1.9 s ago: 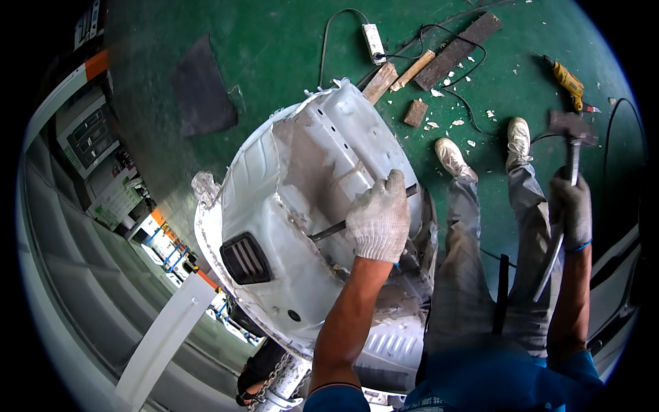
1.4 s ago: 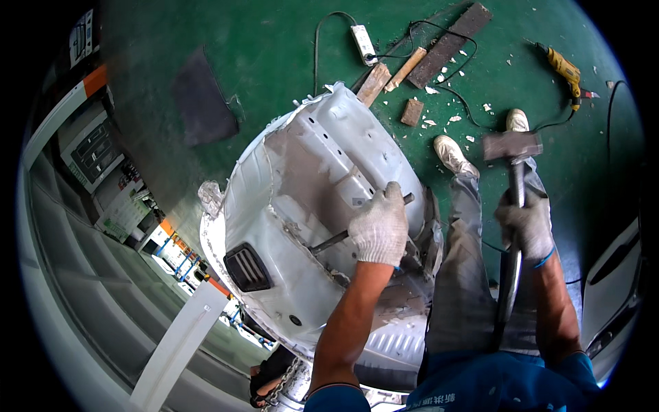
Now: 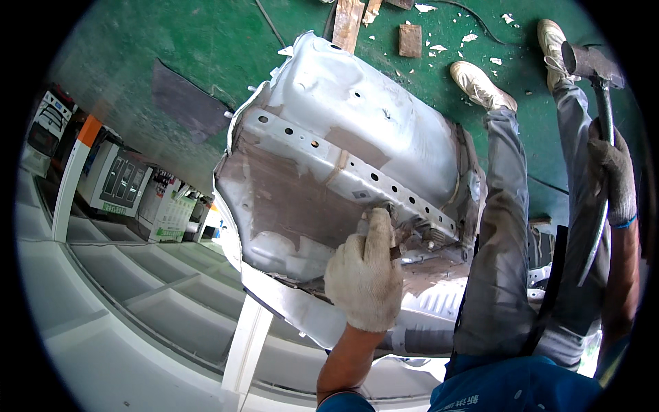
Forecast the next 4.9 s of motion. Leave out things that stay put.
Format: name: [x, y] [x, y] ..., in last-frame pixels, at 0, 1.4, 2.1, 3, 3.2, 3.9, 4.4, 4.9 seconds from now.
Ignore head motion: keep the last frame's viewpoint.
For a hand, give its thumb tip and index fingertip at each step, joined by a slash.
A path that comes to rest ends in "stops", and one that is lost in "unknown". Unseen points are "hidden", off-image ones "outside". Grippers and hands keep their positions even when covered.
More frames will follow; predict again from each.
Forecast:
sledgehammer with metal handle: [605, 117] [610, 144] [598, 176] [529, 225] [560, 198] [556, 216] [522, 288] [606, 287]
long dark steel chisel: [348, 270] [371, 280] [355, 274] [360, 270] [363, 274] [360, 280] [355, 282] [358, 277]
left hand: [384, 235]/[381, 214] [403, 249]/[411, 228] [384, 246]/[385, 220] [385, 250]/[392, 235] [392, 255]/[400, 237] [392, 261]/[398, 228] [388, 261]/[398, 233] [393, 259]/[401, 234]
right hand: [591, 138]/[591, 132] [590, 167]/[590, 164] [558, 221]/[569, 203] [504, 260]/[514, 242] [531, 237]/[541, 221] [526, 250]/[536, 236] [485, 310]/[501, 296] [570, 295]/[573, 281]

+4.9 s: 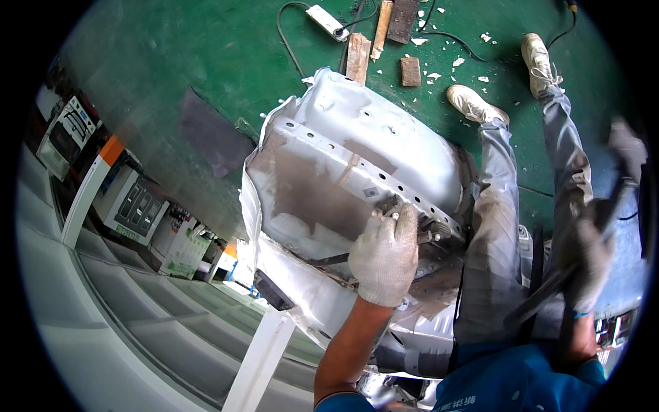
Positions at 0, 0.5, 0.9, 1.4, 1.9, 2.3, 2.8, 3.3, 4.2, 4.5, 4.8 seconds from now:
sledgehammer with metal handle: [610, 208] [550, 204] [626, 191] [530, 230] [526, 212] [566, 180] [565, 162] [458, 159] hidden [479, 138] [552, 91]
long dark steel chisel: [369, 251] [365, 247] [365, 242] [365, 234] [373, 232] [350, 221] [333, 214] [327, 207] [324, 206] [331, 209] [323, 205]
left hand: [402, 235]/[407, 205] [404, 231]/[405, 207] [403, 216]/[398, 193] [403, 210]/[398, 189] [408, 210]/[404, 200] [392, 205]/[389, 190] [368, 185]/[360, 167] [355, 175]/[347, 162] [347, 167]/[337, 161] [359, 173]/[352, 168] [364, 170]/[352, 159]
right hand: [578, 230]/[576, 220] [524, 234]/[533, 227] [602, 200]/[602, 195] [502, 264]/[511, 254] [504, 249]/[514, 239] [546, 212]/[557, 201] [546, 203]/[552, 192] [447, 221]/[456, 199] unknown

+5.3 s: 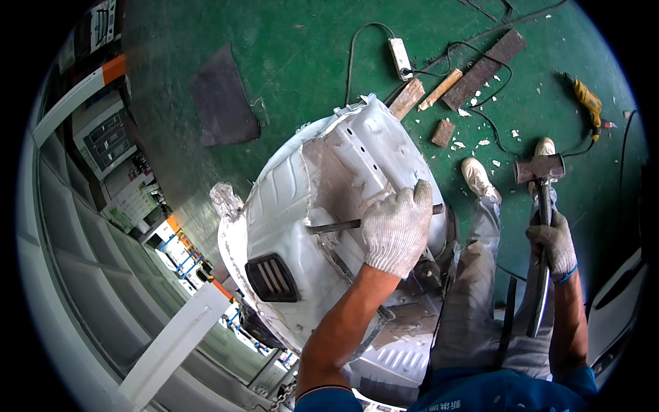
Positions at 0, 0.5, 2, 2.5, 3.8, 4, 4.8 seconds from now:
sledgehammer with metal handle: [544, 206] [555, 202] [605, 195] [548, 201] [528, 215] [545, 210] [605, 232]
left hand: [422, 206]/[417, 190] [422, 205]/[418, 192] [408, 196]/[405, 190] [406, 200]/[403, 194] [414, 210]/[411, 204] [415, 207]/[413, 198] [416, 203]/[411, 203]
right hand: [531, 231]/[536, 228] [543, 223]/[546, 221] [587, 198]/[584, 202] [533, 222]/[537, 220] [512, 242]/[519, 238] [528, 234]/[535, 229] [569, 226]/[567, 225]

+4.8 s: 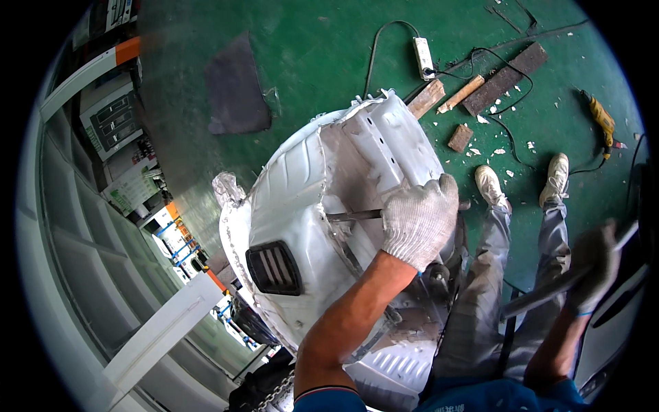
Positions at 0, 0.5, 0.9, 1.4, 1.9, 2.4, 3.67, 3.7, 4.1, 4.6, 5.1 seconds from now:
sledgehammer with metal handle: [622, 239] [540, 223] [531, 219] [530, 214] [532, 213] [526, 214] [388, 198] [392, 195] [391, 194] [465, 191] [536, 187]
long dark steel chisel: [396, 212] [393, 234] [407, 259] [408, 236] [399, 222] [428, 255] [301, 322] [300, 322] [301, 319] [346, 325] [389, 214]
left hand: [443, 198]/[438, 197] [438, 236]/[441, 218] [443, 267]/[453, 241] [427, 243]/[435, 217] [413, 220]/[422, 199] [456, 252]/[476, 226] [302, 305]/[290, 298] [303, 306]/[290, 298] [299, 304]/[290, 300] [374, 304]/[372, 285] [443, 204]/[454, 171]
right hand: [590, 232]/[587, 232] [525, 245]/[530, 242] [522, 234]/[525, 233] [523, 232]/[527, 230] [525, 229]/[528, 228] [520, 237]/[524, 231] [389, 216]/[395, 201] [393, 211]/[399, 197] [393, 211]/[401, 197] [458, 210]/[463, 199] [528, 205]/[532, 199]

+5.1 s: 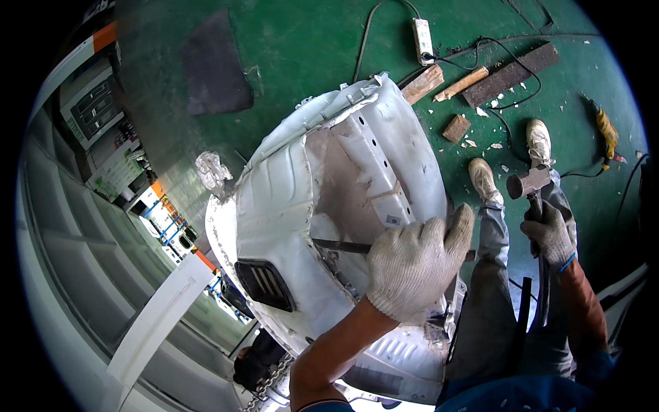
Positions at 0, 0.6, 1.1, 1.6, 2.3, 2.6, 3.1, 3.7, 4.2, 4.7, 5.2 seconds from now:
sledgehammer with metal handle: [536, 209] [505, 242] [510, 249] [510, 231] [526, 134] [496, 108] [487, 124] [486, 108] [482, 102] [571, 132] [502, 107]
long dark steel chisel: [389, 250] [387, 235] [389, 229] [381, 229] [499, 170] [491, 188] [498, 207] [386, 184] [367, 185] [367, 182] [384, 206]
left hand: [446, 242]/[461, 210] [437, 222]/[438, 204] [437, 217]/[438, 203] [428, 210]/[427, 192] [510, 155]/[504, 143] [502, 171]/[493, 159] [518, 195]/[514, 180] [413, 142]/[409, 126] [374, 146]/[383, 133] [380, 138]/[383, 123] [411, 176]/[412, 149]
right hand: [526, 226]/[530, 219] [489, 255]/[498, 236] [493, 254]/[504, 242] [497, 252]/[505, 241] [525, 147]/[530, 149] [499, 123]/[501, 119] [493, 137]/[488, 132] [489, 122]/[491, 120] [487, 119]/[481, 107] [582, 120]/[569, 94] [489, 135]/[491, 117]

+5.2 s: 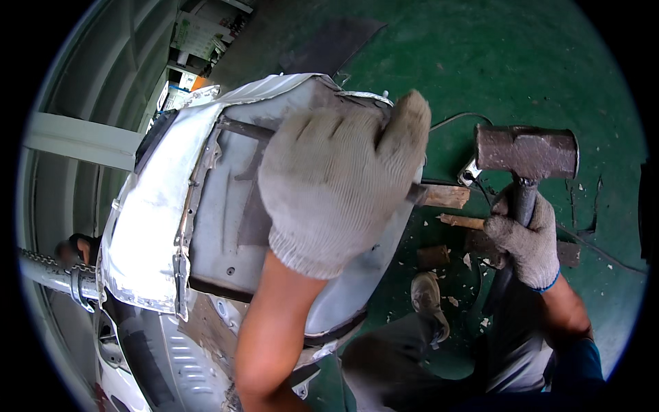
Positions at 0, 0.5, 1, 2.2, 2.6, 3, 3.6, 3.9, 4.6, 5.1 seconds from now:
sledgehammer with metal handle: [524, 202] [521, 230] [441, 307] [392, 365] [449, 343] [452, 328] [372, 343] [465, 328] [498, 260] [508, 245]
long dark steel chisel: [319, 154] [220, 229] [247, 212] [243, 206] [283, 220] [230, 210] [237, 197] [315, 232] [380, 259] [373, 248]
left hand: [376, 169]/[410, 107] [204, 230]/[191, 200] [243, 191]/[244, 178] [248, 188]/[242, 175] [276, 207]/[268, 191] [230, 185]/[223, 174] [239, 179]/[238, 177] [316, 218]/[304, 207] [400, 255]/[396, 237] [401, 241]/[388, 224]
right hand: [489, 222]/[503, 208] [496, 252]/[501, 230] [423, 335]/[436, 283] [381, 382]/[405, 338] [436, 374]/[458, 333] [439, 356]/[455, 314] [370, 378]/[374, 330] [449, 357]/[450, 325] [482, 272]/[486, 267] [497, 247]/[499, 247]

